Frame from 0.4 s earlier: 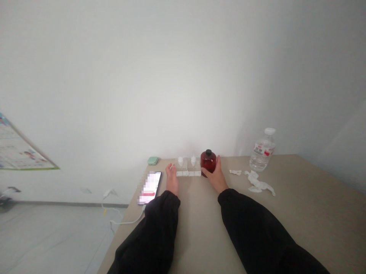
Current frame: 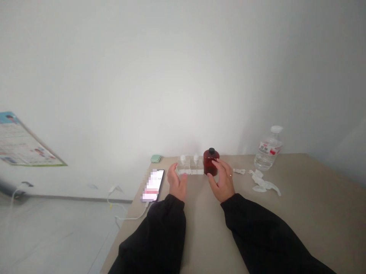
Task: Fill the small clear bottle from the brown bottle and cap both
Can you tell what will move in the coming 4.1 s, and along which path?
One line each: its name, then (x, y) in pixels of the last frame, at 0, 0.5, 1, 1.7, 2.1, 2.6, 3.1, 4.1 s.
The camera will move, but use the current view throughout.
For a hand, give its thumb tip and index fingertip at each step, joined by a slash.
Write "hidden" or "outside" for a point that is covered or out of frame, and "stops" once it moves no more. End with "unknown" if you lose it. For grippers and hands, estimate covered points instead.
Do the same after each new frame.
left hand: (184, 173)/(177, 164) (181, 186)/(180, 187) (147, 176)/(146, 186) (153, 180)/(148, 187) stops
right hand: (210, 173)/(211, 161) (198, 191)/(210, 198) (204, 182)/(213, 191) stops

